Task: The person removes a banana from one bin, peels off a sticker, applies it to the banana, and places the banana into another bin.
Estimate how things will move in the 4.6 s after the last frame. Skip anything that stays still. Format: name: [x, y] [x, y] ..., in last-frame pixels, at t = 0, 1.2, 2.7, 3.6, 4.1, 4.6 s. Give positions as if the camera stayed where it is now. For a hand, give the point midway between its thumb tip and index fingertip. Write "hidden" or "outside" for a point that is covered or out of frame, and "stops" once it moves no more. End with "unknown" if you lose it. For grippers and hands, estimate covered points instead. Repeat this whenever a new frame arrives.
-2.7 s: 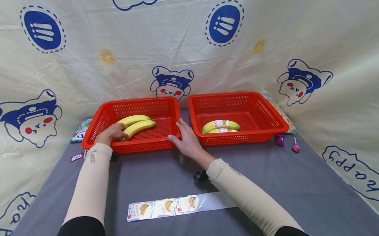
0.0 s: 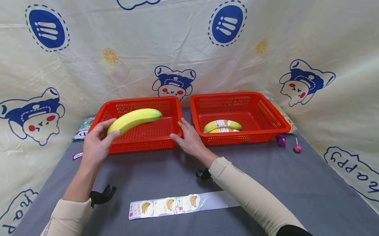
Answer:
yellow banana: [134, 119] [179, 162] [188, 165] [193, 164] stops
left hand: [126, 124] [174, 164] [184, 162] [177, 196] [180, 202] [180, 203]
right hand: [182, 129] [181, 129] [183, 130] [195, 184] [198, 195] [198, 198]

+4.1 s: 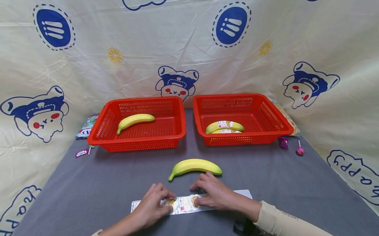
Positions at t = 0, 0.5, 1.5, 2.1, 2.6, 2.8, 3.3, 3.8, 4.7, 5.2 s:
white banana label sticker: [189, 204] [189, 204] [189, 203] [189, 203] [189, 203] [189, 203] [189, 203] [197, 206] [198, 181] [195, 180]
left hand: [182, 202] [181, 203] [181, 203] [181, 203] [181, 203] [181, 202] [181, 202] [181, 203] [190, 187] [198, 180]
right hand: [199, 195] [199, 198] [200, 200] [201, 199] [201, 198] [202, 199] [203, 198] [206, 199] [209, 177] [208, 176]

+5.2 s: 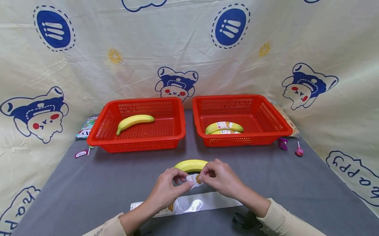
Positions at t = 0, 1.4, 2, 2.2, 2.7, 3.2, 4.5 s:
white banana label sticker: [194, 180] [195, 164] stops
left hand: [197, 180] [195, 164] stops
right hand: [207, 177] [209, 165] [207, 164] [207, 164] [207, 165] [207, 166] [204, 164]

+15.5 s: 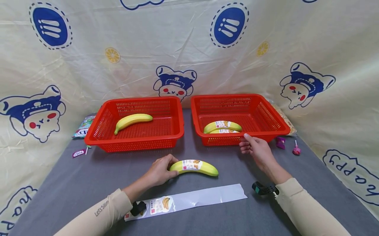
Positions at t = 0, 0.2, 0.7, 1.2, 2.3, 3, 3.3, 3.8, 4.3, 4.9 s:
yellow banana: [192, 166] [192, 166] [193, 164] [211, 130] [225, 120] [224, 124] stops
white banana label sticker: [193, 165] [193, 164] [194, 162] [209, 129] [224, 119] [224, 124] stops
left hand: [186, 166] [186, 167] [186, 164] [200, 135] [220, 122] [221, 125] [222, 123] [216, 120] [177, 111] [137, 93]
right hand: [247, 137] [249, 135] [250, 135] [250, 135] [251, 136] [250, 136] [251, 136] [242, 139] [211, 144] [188, 132]

